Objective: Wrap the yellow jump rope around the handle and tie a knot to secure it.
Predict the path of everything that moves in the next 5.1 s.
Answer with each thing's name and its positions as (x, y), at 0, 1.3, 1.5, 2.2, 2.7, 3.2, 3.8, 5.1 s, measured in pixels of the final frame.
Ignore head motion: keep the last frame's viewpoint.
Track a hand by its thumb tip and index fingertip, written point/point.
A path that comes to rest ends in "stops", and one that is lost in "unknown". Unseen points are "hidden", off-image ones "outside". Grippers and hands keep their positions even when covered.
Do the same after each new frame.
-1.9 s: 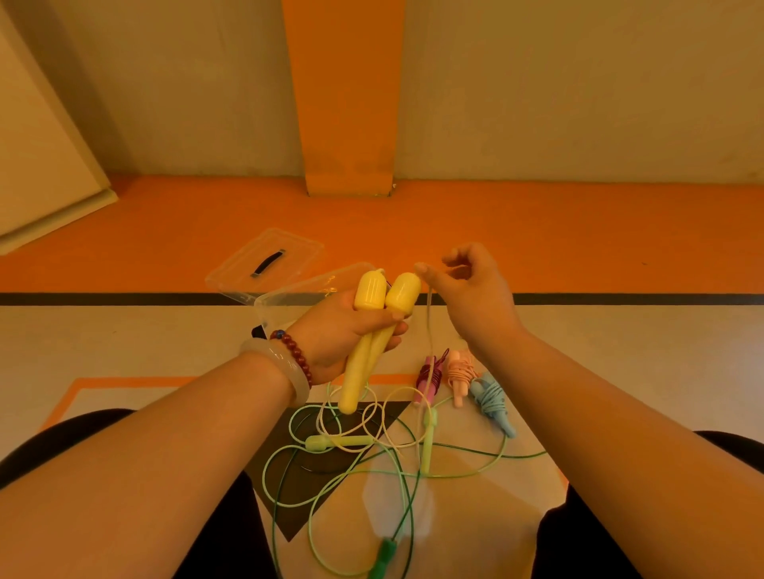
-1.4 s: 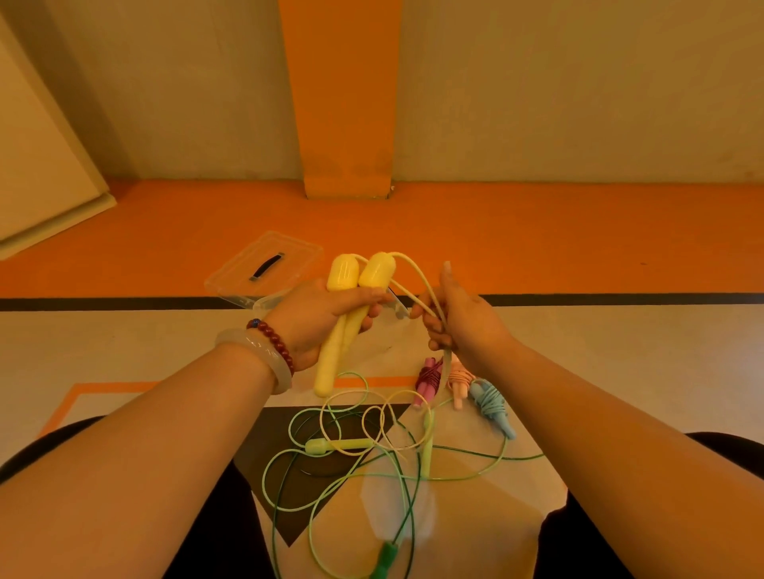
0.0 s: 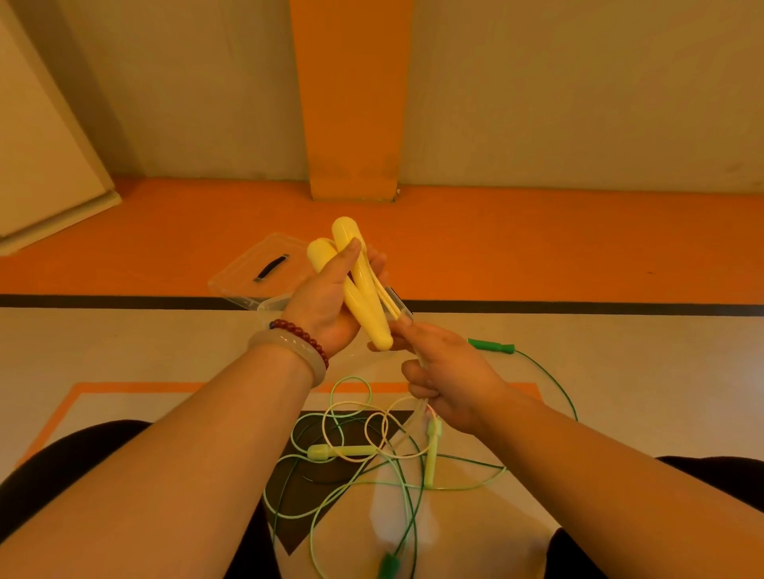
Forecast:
yellow jump rope: (356, 282) (347, 281) (341, 285) (337, 292) (338, 289) (356, 290) (381, 299) (398, 314)
left hand: (363, 242)/(373, 248) (351, 244)/(357, 248) (345, 247)/(346, 252) (329, 251)/(335, 262) (339, 248)/(340, 263) (370, 255)/(376, 257) (398, 267)/(404, 273) (416, 262)/(432, 288)
right hand: (399, 315)/(376, 323) (405, 326)/(382, 341) (393, 337)/(371, 351) (398, 333)/(379, 349) (385, 335)/(377, 327) (414, 298)/(409, 307) (446, 274)/(441, 298) (425, 298)/(414, 289)

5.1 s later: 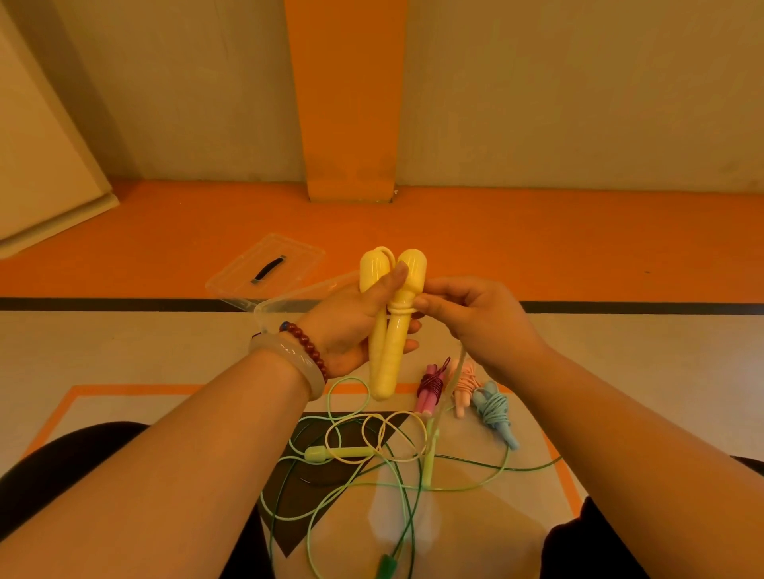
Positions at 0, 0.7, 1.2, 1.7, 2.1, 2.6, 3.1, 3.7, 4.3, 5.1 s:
yellow jump rope: (390, 314) (386, 308) (397, 287) (395, 291) (398, 289) (400, 295) (406, 286) (411, 283) (419, 283) (406, 280)
left hand: (407, 262)/(424, 288) (388, 230)/(393, 289) (386, 251)/(399, 257) (396, 266)/(399, 271) (433, 296)/(418, 278) (426, 309)/(410, 257) (428, 289)/(413, 259) (433, 274)/(436, 273) (429, 270)/(446, 266) (442, 296)/(439, 289)
right hand: (417, 298)/(406, 289) (405, 295)/(402, 271) (420, 274)/(417, 253) (412, 291)/(414, 293) (429, 280)/(422, 292) (417, 292)/(400, 279) (416, 282)/(405, 275) (432, 270)/(442, 283) (431, 263)/(426, 275) (430, 282)/(425, 293)

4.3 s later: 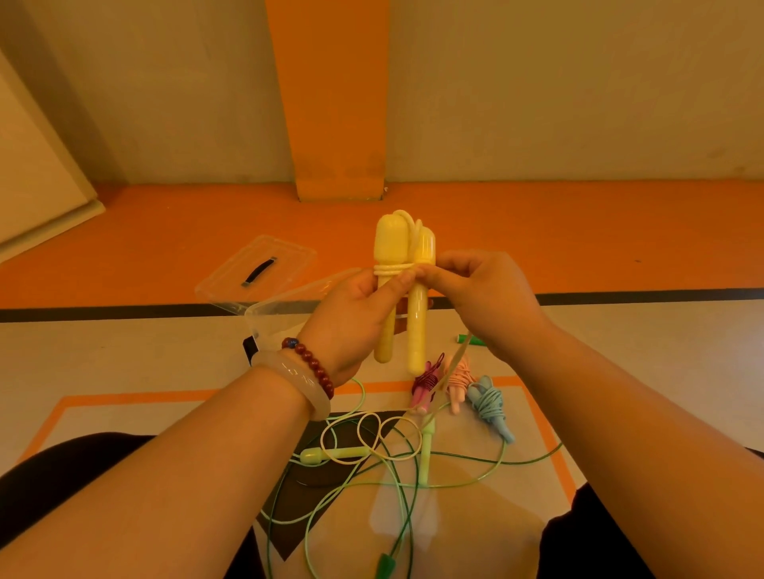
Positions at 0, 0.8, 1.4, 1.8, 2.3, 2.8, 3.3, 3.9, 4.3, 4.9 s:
yellow jump rope: (402, 282) (388, 279) (389, 285) (384, 284) (383, 283) (384, 285) (393, 266) (394, 268) (390, 271) (401, 290)
left hand: (411, 268)/(429, 263) (426, 294)/(423, 287) (414, 286)/(433, 281) (424, 295)/(425, 287) (439, 293)/(426, 296) (418, 285)/(418, 291) (420, 287)/(396, 247) (422, 287)/(385, 245) (407, 292)/(391, 263) (418, 319)/(426, 303)
right hand: (413, 261)/(409, 273) (412, 280)/(408, 292) (423, 278)/(408, 265) (415, 278)/(402, 271) (411, 283)/(392, 272) (412, 281)/(392, 274) (424, 265)/(405, 255) (422, 269)/(406, 262) (421, 267)/(406, 259) (414, 278)/(402, 260)

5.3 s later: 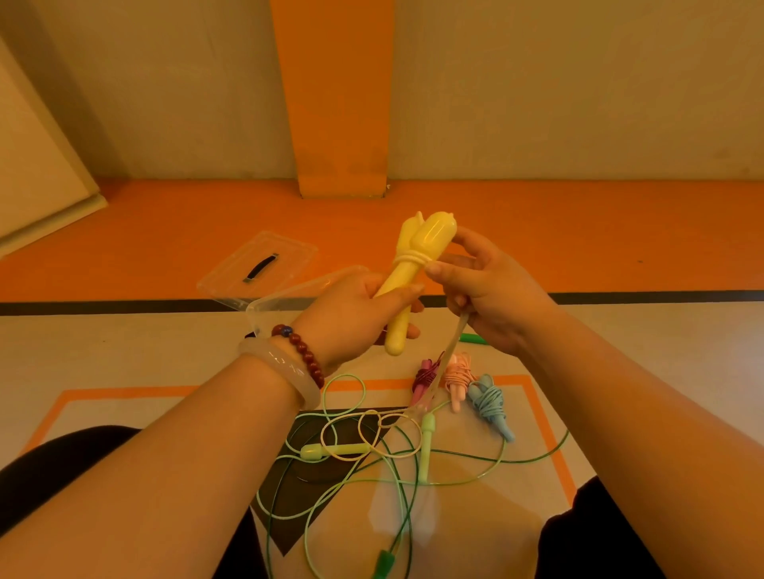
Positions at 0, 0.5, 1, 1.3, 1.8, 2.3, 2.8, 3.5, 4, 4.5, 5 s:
yellow jump rope: (408, 271) (419, 276) (417, 267) (408, 260) (409, 256) (406, 265) (404, 260) (414, 256) (425, 257) (418, 268) (420, 266)
left hand: (421, 284)/(423, 301) (425, 288)/(437, 294) (416, 281)/(428, 290) (408, 270)/(428, 282) (405, 258)/(432, 282) (419, 282)/(435, 288) (419, 292)/(395, 268) (415, 273)/(426, 284) (422, 268)/(442, 293) (431, 292)/(437, 287) (426, 294)/(437, 298)
right hand: (422, 267)/(421, 230) (423, 264)/(426, 226) (426, 261)/(427, 219) (437, 262)/(437, 214) (429, 257)/(416, 269) (423, 265)/(413, 279) (420, 262)/(407, 279) (436, 251)/(427, 272) (438, 250)/(418, 247) (422, 256)/(420, 243) (432, 252)/(421, 252)

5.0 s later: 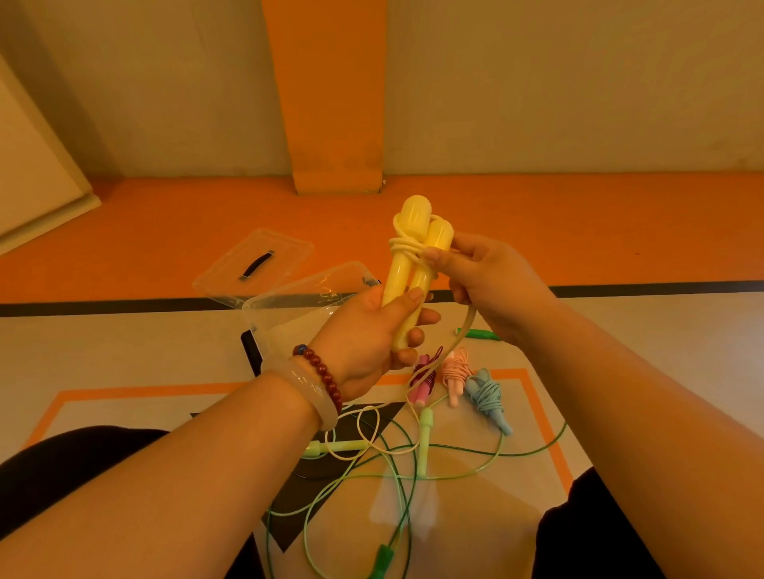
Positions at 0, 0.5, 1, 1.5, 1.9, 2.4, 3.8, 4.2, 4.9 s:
yellow jump rope: (412, 260) (407, 252) (399, 251) (400, 244) (395, 240) (414, 258) (407, 257) (403, 257) (400, 251)
left hand: (419, 288)/(430, 292) (392, 257)/(416, 284) (409, 274)/(395, 247) (399, 255)/(411, 264) (390, 249)/(410, 261) (399, 254)/(433, 283) (391, 252)/(428, 276) (386, 251)/(418, 281) (392, 256)/(413, 278)
right hand: (424, 246)/(413, 246) (426, 250)/(415, 256) (417, 249)/(405, 247) (429, 248)/(424, 258) (427, 240)/(417, 252) (425, 251)/(413, 262) (404, 266)/(402, 261) (397, 270)/(398, 257) (419, 252)/(408, 273)

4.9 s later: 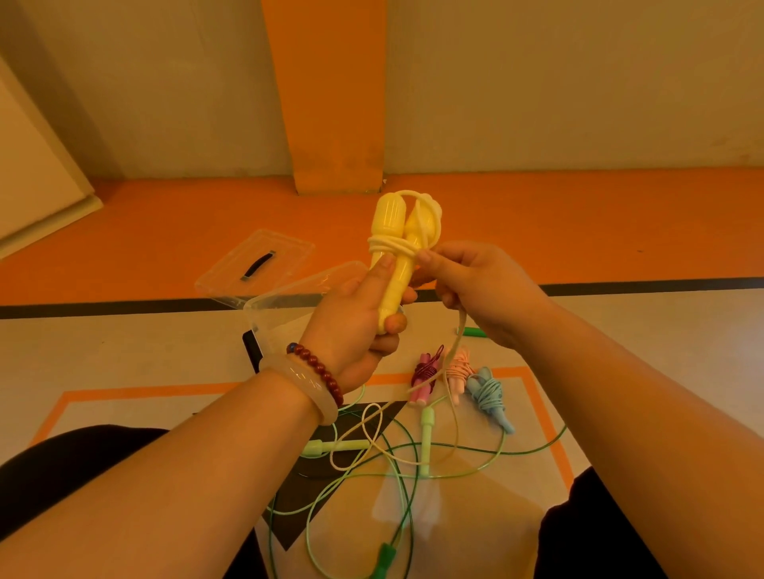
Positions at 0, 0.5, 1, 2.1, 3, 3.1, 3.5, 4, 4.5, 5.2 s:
yellow jump rope: (399, 249) (401, 248) (402, 245) (401, 245) (402, 239) (401, 240) (393, 237) (411, 246) (406, 245) (423, 258)
left hand: (391, 255)/(412, 277) (396, 252)/(389, 257) (392, 253)/(411, 251) (407, 271)/(422, 275) (392, 252)/(423, 284) (395, 252)/(421, 288) (383, 244)/(412, 274) (400, 253)/(419, 294) (414, 275)/(424, 275) (425, 284)/(432, 294)
right hand: (417, 251)/(407, 272) (415, 252)/(404, 256) (417, 258)/(407, 244) (413, 252)/(411, 213) (418, 256)/(398, 254) (423, 257)/(398, 255) (419, 259)/(404, 258) (428, 257)/(404, 232) (415, 256)/(398, 239) (419, 258)/(431, 201)

